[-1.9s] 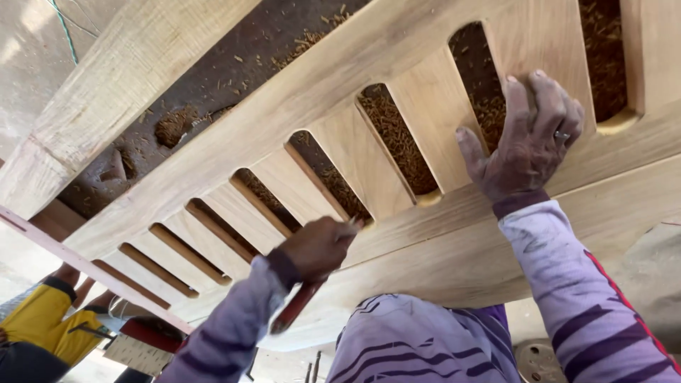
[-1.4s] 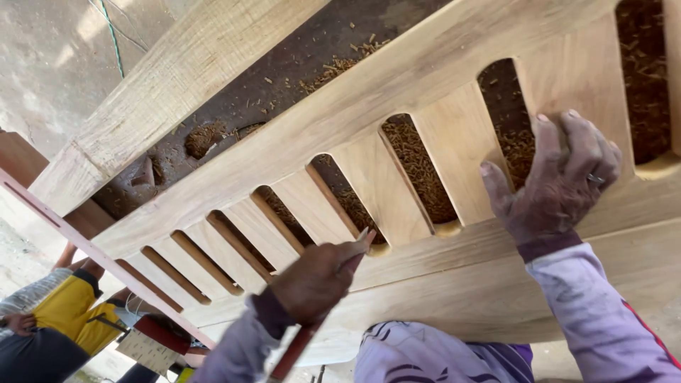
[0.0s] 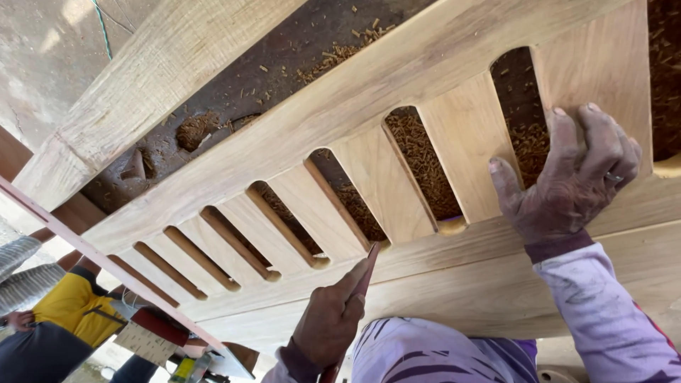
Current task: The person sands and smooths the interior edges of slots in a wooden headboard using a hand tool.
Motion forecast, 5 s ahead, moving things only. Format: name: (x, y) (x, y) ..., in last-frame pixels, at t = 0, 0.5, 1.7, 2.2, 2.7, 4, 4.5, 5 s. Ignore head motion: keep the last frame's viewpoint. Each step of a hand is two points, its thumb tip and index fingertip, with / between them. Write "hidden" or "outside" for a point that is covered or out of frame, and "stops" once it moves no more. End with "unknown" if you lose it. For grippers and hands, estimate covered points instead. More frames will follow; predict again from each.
long reddish sanding file: (351, 314) (357, 316) (369, 307) (415, 283) (372, 315) (361, 306) (376, 291) (364, 292)
left hand: (362, 291)/(377, 242) (370, 265)/(379, 251) (385, 271)/(379, 268) (426, 261)/(426, 258) (383, 276)/(380, 274) (370, 264)/(372, 254) (388, 258)/(383, 251) (384, 256)/(381, 258)

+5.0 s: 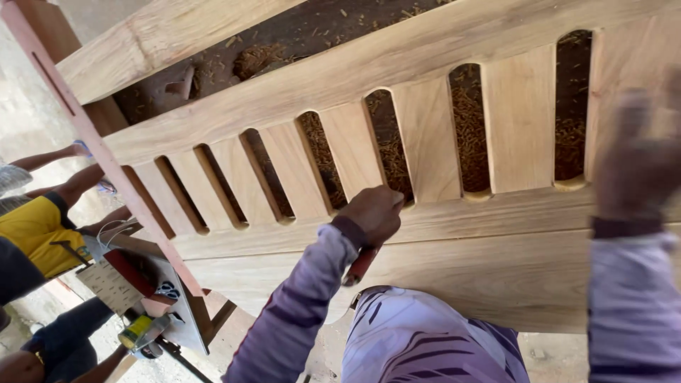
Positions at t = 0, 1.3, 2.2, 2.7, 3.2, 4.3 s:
long reddish sanding file: (373, 242) (396, 265) (388, 261) (379, 257) (369, 229) (360, 213)
left hand: (399, 209)/(394, 213) (402, 221)/(406, 197) (398, 230)/(406, 193) (395, 225)/(406, 194) (400, 202)/(397, 205) (401, 202)/(386, 210)
right hand: (628, 124)/(661, 90) (585, 98)/(680, 31) (583, 97)/(676, 44) (583, 98)/outside (568, 89)/(660, 38) (569, 97)/(655, 49)

